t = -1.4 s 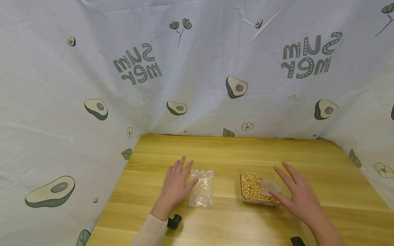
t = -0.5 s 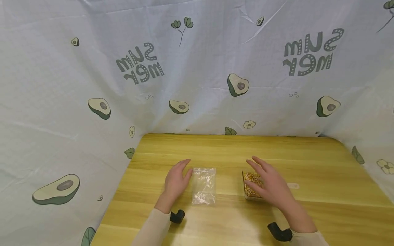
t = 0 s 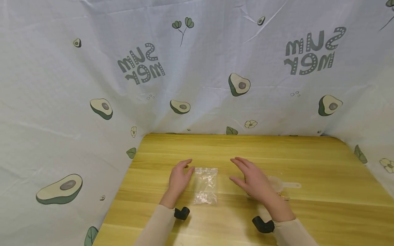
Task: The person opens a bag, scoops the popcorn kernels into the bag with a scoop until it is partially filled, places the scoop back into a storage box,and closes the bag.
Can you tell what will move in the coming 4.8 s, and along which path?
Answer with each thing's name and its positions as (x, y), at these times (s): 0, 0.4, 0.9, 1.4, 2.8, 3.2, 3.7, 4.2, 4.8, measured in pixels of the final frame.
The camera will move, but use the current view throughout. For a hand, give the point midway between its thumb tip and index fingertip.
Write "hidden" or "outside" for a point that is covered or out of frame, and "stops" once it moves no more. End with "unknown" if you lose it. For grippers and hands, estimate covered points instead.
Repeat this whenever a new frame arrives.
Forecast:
small clear zip bag: (206, 186) (206, 186) (206, 186) (206, 186) (208, 188) (208, 189) (210, 184) (212, 182) (215, 182)
left hand: (200, 165) (201, 165) (203, 166) (203, 168) (204, 174) (204, 173) (206, 166) (215, 162) (222, 162)
right hand: (238, 170) (231, 168) (223, 168) (224, 170) (225, 175) (225, 175) (227, 167) (227, 164) (231, 168)

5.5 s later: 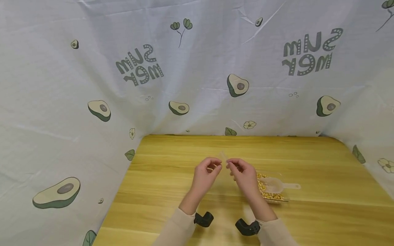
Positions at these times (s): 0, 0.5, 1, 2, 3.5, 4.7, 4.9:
left hand: (230, 165) (233, 168) (232, 171) (231, 172) (231, 173) (224, 172) (223, 172)
right hand: (236, 163) (234, 167) (232, 172) (232, 174) (230, 173) (233, 170) (234, 170)

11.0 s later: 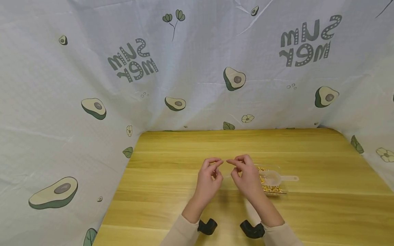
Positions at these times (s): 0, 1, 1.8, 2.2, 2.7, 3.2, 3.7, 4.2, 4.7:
right hand: (240, 167) (241, 165) (277, 167) (295, 170) (306, 177) (299, 177) (299, 179) (300, 181) (302, 183)

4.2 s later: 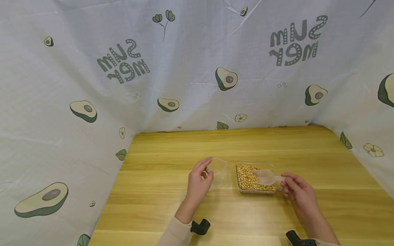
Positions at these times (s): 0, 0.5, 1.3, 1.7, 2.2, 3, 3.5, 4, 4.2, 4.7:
translucent plastic scoop: (268, 178) (269, 177) (267, 175) (267, 174) (268, 172) (259, 168) (244, 165) (236, 164) stops
right hand: (292, 178) (294, 180) (298, 178) (299, 178) (300, 176) (293, 169) (278, 164) (271, 161) stops

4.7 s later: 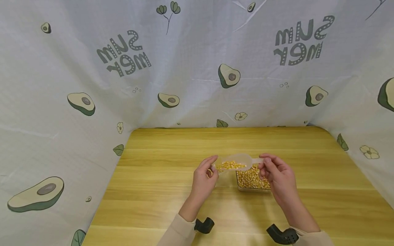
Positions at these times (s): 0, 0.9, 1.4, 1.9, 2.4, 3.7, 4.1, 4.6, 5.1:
translucent plastic scoop: (241, 162) (240, 163) (246, 163) (267, 166) (271, 173) (274, 177) (273, 176) (268, 177) (265, 177)
right hand: (271, 159) (269, 159) (280, 161) (301, 167) (302, 172) (298, 176) (295, 176) (290, 180) (287, 180)

